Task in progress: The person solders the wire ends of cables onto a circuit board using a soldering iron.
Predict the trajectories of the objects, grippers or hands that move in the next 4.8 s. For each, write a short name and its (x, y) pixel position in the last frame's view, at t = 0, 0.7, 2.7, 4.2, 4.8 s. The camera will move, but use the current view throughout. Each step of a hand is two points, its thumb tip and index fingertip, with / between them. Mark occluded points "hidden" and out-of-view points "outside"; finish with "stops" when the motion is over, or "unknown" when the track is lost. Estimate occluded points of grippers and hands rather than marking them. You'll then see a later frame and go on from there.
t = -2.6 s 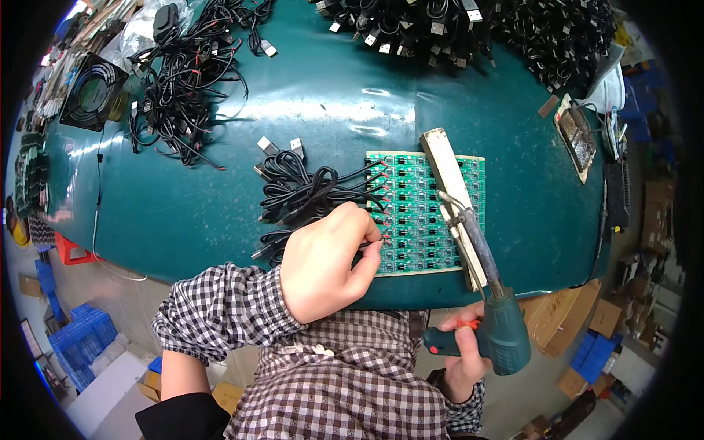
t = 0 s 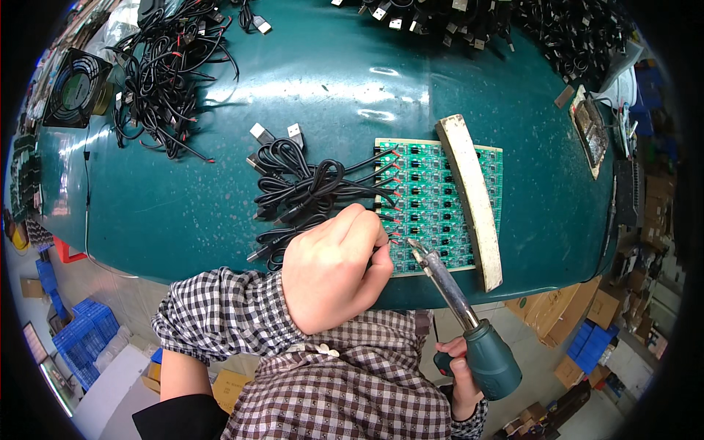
green soldering gun: (480, 339) (480, 343) (476, 342) (537, 311) (511, 259)
black USB cable: hidden (371, 258) hidden (319, 281) (319, 281)
black USB cable: hidden hidden hidden (138, 144) (419, 305)
right hand: (454, 359)/(453, 348) (459, 363)/(455, 346) (451, 362)/(449, 354) (516, 328)/(517, 292) (437, 297)/(467, 264)

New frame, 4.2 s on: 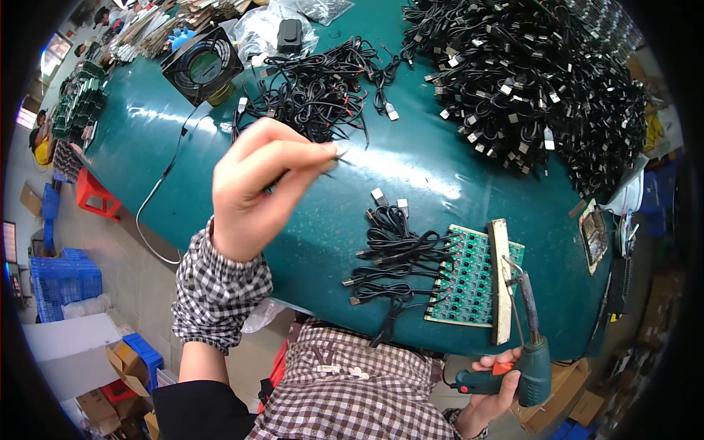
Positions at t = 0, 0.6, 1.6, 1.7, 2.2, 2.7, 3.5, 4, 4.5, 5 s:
green soldering gun: (532, 357) (519, 313) (507, 340) (509, 325) (501, 334) (520, 351) (497, 387) (484, 392) (478, 389) (479, 386)
black USB cable: (328, 165) (445, 336) (444, 342) (446, 341) (447, 356) (416, 353) (364, 344) stops
left hand: (320, 168)/(333, 156) (447, 339)/(458, 332) (451, 340)/(460, 332) (451, 339)/(459, 331) (454, 346)/(453, 340) (423, 305)/(428, 300) (431, 302)/(433, 295) stops
right hand: (516, 368)/(519, 345) (467, 334)/(490, 314) (464, 347)/(478, 335) (469, 344)/(482, 326) (465, 340)/(471, 327) (484, 361)/(501, 346) (479, 399)/(474, 384) (463, 405)/(462, 394) (449, 403)/(468, 387) (449, 399)/(467, 381)

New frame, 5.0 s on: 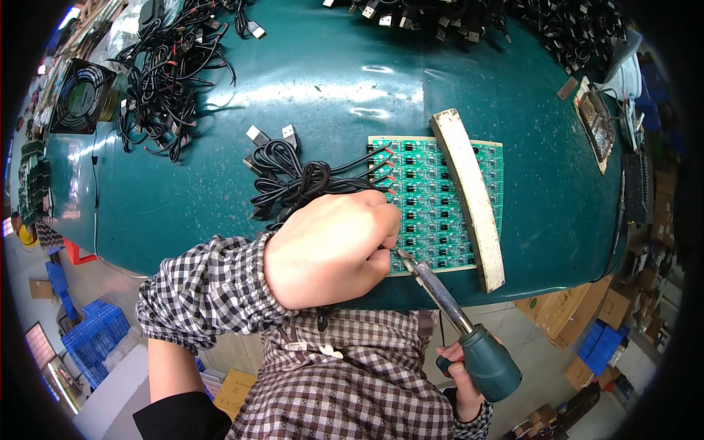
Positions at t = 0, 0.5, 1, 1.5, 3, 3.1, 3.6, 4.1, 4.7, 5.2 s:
green soldering gun: (479, 341) (481, 343) (491, 344) (483, 348) (482, 348) (490, 342) (529, 301) (540, 293) (543, 307) (511, 250)
black USB cable: (322, 318) (323, 318) (364, 260) (376, 259) (379, 256) (370, 264) (333, 297) stops
black USB cable: hidden hidden hidden hidden hidden hidden hidden (186, 113) (177, 95) (423, 279)
left hand: (373, 252)/(375, 242) (373, 251)/(375, 241) (377, 257)/(377, 247) (376, 261)/(373, 257) (380, 258)/(377, 254) (376, 258)/(375, 252) (190, 105)/(195, 86) (185, 87)/(178, 66) (172, 80)/(171, 68) (412, 296)/(399, 287)
right hand: (442, 363)/(464, 335) (443, 366)/(471, 338) (467, 366)/(460, 339) (456, 371)/(454, 354) (457, 369)/(453, 355) (467, 365)/(458, 348) (509, 320)/(502, 294) (525, 311)/(520, 283) (524, 326)/(522, 291) (427, 287)/(461, 253)

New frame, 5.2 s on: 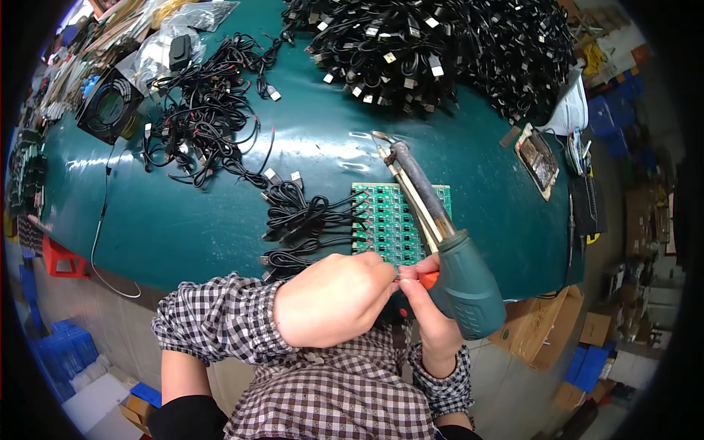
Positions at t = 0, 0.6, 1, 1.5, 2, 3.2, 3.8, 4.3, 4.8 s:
green soldering gun: (455, 253) (471, 267) (452, 275) (474, 271) (488, 284) (484, 300) (479, 326) (467, 339) (461, 346)
black USB cable: (394, 279) (410, 294) (394, 311) (386, 314) (396, 319) (342, 298) (352, 270) (354, 279) (354, 282)
left hand: (387, 292)/(377, 287) (401, 297)/(394, 291) (398, 314)/(400, 305) (402, 314)/(402, 307) (411, 310)/(410, 305) (341, 292)/(345, 291) (359, 276)/(357, 271) stops
right hand: (397, 286)/(419, 257) (419, 295)/(441, 275) (412, 300)/(428, 279) (420, 307)/(442, 274) (426, 302)/(456, 283) (433, 320)/(453, 299) (454, 348)/(458, 323) (449, 358)/(439, 343) (444, 364)/(433, 351)

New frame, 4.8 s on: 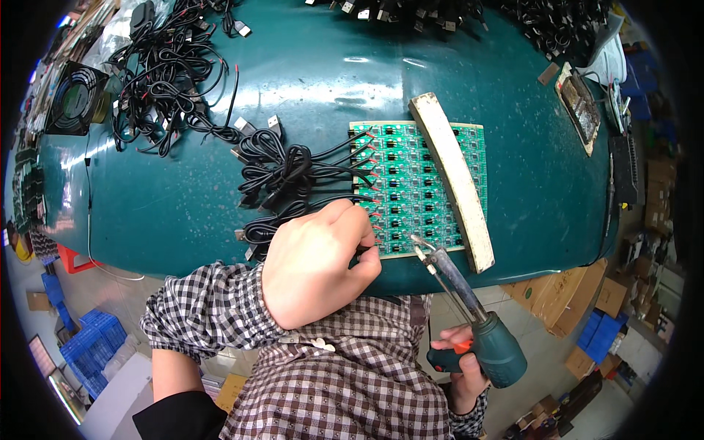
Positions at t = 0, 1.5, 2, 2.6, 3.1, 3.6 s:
green soldering gun: (488, 332) (467, 337) (467, 337) (471, 338) (471, 339) (477, 336)
right hand: (467, 356)/(455, 332) (424, 362)/(445, 335) (425, 362)/(445, 333) (430, 361)/(447, 339) (430, 362)/(448, 334) (455, 359)/(446, 341)

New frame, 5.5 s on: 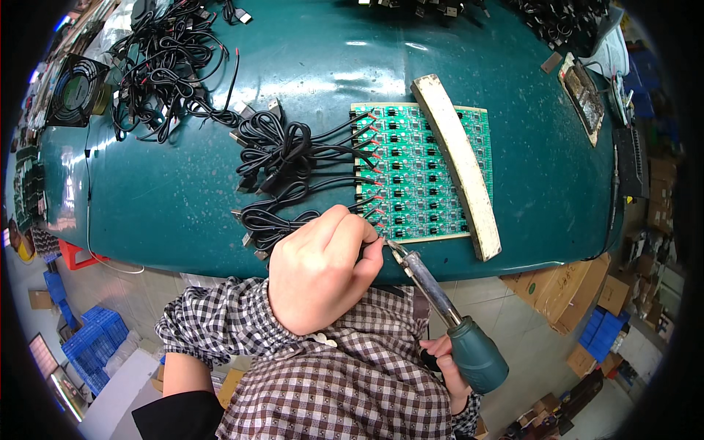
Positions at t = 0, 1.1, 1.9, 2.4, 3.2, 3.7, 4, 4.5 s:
green soldering gun: (466, 335) (574, 264) (585, 225) (585, 222) (585, 217) (583, 222) (605, 213) (546, 167)
cream rectangular weight bar: (463, 163) (463, 163) (464, 177) (474, 172) (475, 162) stops
black USB cable: (222, 115) (222, 115) hidden hidden (291, 68) (321, 37) (382, 116) (421, 210)
right hand: (422, 357)/(445, 330) (572, 278)/(555, 253) (585, 232)/(572, 214) (585, 232)/(570, 214) (584, 225)/(570, 212) (583, 232)/(569, 217) (567, 237)/(571, 201) (464, 205)/(492, 173)

